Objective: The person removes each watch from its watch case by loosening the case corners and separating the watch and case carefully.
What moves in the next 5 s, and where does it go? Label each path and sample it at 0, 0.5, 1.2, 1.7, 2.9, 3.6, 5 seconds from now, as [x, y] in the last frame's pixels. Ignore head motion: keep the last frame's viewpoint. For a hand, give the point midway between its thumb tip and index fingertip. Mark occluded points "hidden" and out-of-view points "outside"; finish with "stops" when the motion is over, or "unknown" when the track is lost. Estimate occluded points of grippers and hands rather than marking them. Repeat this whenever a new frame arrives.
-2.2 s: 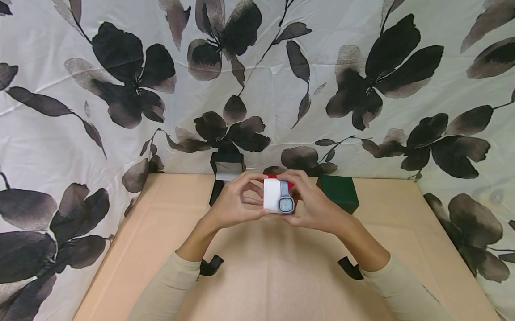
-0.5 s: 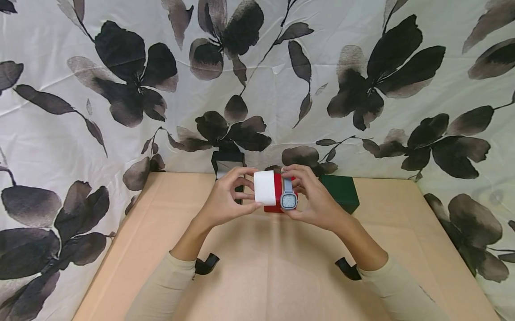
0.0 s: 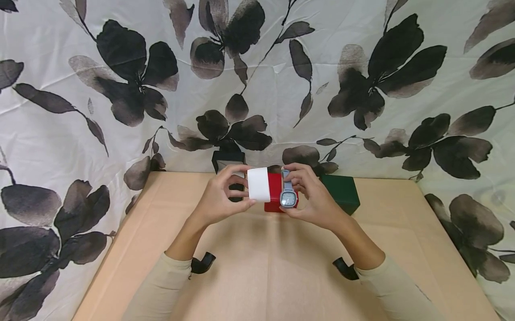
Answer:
light blue wristwatch: [288, 194] [281, 200] [260, 215] [255, 220] [253, 221] [254, 226] [251, 232]
white watch cushion: [258, 185] [250, 182] [239, 180] [236, 179] [237, 176] [236, 179] [227, 178]
left hand: [259, 186] [250, 184] [239, 182] [236, 181] [236, 178] [237, 181] [227, 181]
right hand: [290, 195] [282, 201] [263, 218] [258, 222] [254, 222] [257, 226] [252, 212]

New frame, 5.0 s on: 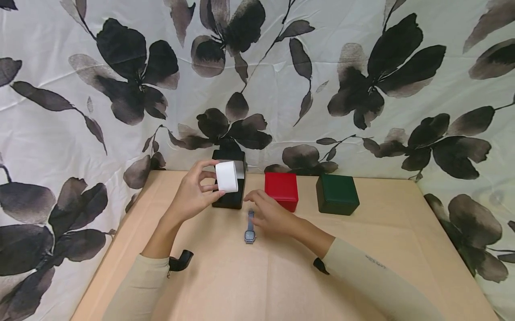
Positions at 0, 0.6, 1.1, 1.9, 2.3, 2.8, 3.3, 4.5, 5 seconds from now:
white watch cushion: [227, 177] [225, 177] [226, 178] [227, 182] [227, 183] [228, 185] [228, 187] stops
left hand: [227, 179] [226, 179] [226, 179] [228, 181] [229, 182] [230, 184] [230, 186] stops
right hand: [252, 212] [246, 193] stops

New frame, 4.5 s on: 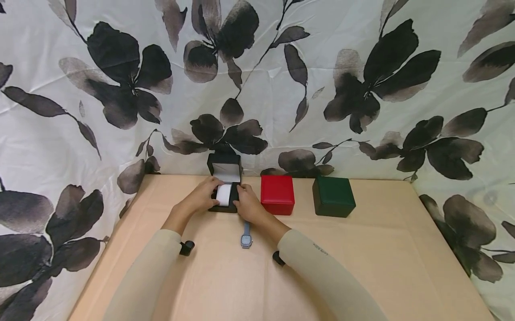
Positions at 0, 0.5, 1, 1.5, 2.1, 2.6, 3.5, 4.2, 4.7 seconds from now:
left hand: [228, 193] [227, 194] [228, 193] [226, 190] [229, 188] [241, 194] [263, 200] [267, 201] [269, 203]
right hand: [241, 193] [241, 194] [241, 194] [239, 192] [249, 189] [269, 188] [287, 191] [289, 195] [288, 196]

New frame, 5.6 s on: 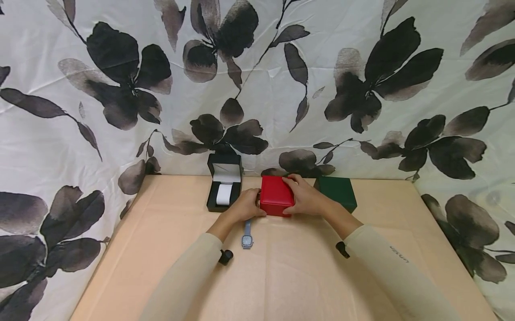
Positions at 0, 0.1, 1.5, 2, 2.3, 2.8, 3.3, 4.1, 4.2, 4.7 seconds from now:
right hand: [289, 196] [288, 196] [289, 194] [290, 191] [290, 190] [290, 187] [291, 182] [290, 178] [290, 176] [291, 171]

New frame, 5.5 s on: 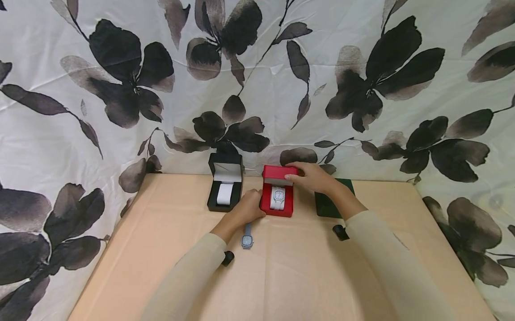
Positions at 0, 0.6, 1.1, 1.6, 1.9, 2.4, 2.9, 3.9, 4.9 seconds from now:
left hand: [272, 206] [272, 203] [273, 201] [273, 203] [273, 203] [275, 204] [269, 194] [278, 192] [283, 191]
right hand: [292, 172] [295, 170] [295, 164] [295, 160] [295, 160] [295, 161] [301, 168] [298, 189] [297, 191]

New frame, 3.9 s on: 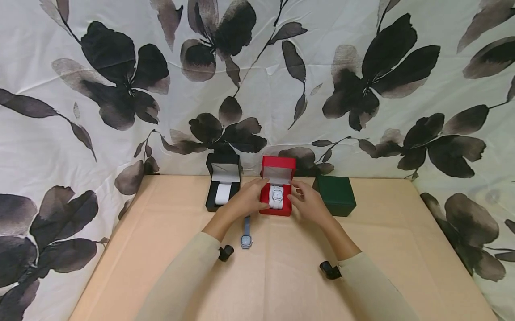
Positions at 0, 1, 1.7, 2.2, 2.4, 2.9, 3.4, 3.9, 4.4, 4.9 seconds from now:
white wristwatch on cushion: [276, 197] [276, 197] [277, 193] [278, 194] [277, 193] [277, 194] [277, 193] [277, 191] [278, 188] [280, 184]
left hand: [276, 192] [281, 192] [279, 196] [279, 196] [279, 196] [279, 196] [279, 195] [280, 192] [282, 188] [284, 183]

